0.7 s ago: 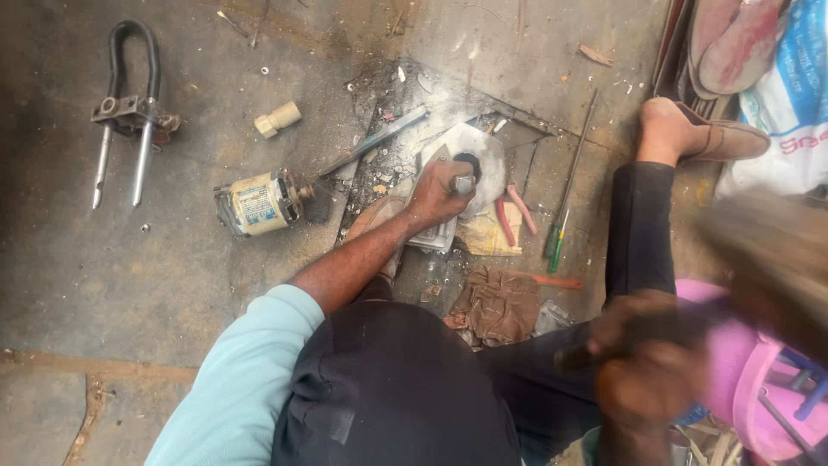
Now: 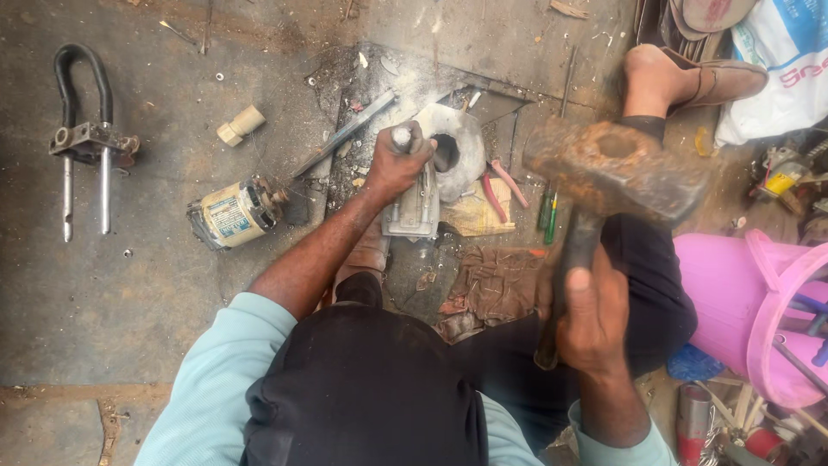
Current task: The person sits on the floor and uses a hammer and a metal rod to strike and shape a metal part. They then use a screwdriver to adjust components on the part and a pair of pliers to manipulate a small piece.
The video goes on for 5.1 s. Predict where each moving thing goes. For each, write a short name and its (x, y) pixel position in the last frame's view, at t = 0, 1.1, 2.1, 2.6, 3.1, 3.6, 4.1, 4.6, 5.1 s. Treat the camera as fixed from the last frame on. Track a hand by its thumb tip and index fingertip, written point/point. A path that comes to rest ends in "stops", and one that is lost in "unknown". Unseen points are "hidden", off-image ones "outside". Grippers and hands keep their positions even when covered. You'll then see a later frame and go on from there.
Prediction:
rusty hammer with metal handle: (595, 214) (527, 218) (447, 219) (447, 219) (449, 222) (490, 205) (511, 196) (501, 187) (501, 187)
steel chisel rod: (404, 138) (379, 134) (372, 136) (380, 135) (371, 146) (373, 165) (382, 166) (353, 157) (361, 164)
metal clothes iron soleplate: (413, 197) (413, 197) (413, 197) (413, 197) (413, 197) (413, 197) (413, 197) (442, 180) (424, 172)
left hand: (433, 144)/(421, 156) (415, 138)/(395, 150) (410, 138)/(390, 150) (413, 139)/(396, 150) (393, 131)/(391, 133) (396, 155)/(401, 157) (412, 161)/(401, 167) (370, 143)/(376, 154) (384, 153)/(381, 160)
right hand: (582, 267)/(547, 253) (527, 249)/(515, 269) (450, 241)/(449, 259) (451, 241)/(446, 263) (449, 242)/(445, 263) (488, 227)/(479, 244) (493, 207)/(518, 195) (430, 223)/(466, 183) (418, 216)/(450, 172)

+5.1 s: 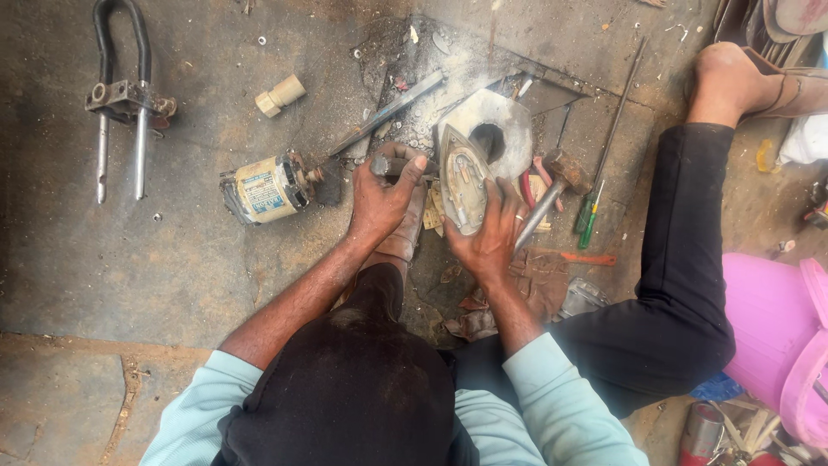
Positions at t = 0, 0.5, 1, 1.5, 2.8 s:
steel chisel rod: (395, 167) (414, 161) (427, 157) (456, 143) (487, 170)
metal clothes iron soleplate: (463, 179) (458, 179) (462, 178) (463, 188) (470, 208)
left hand: (423, 160)/(418, 163) (446, 157)/(440, 161) (461, 156)/(447, 155) (471, 150)/(465, 142) (483, 185)/(485, 164)
right hand: (448, 220)/(491, 179) (441, 216)/(484, 178) (437, 215)/(480, 179) (435, 216)/(479, 180) (519, 196)/(512, 201)

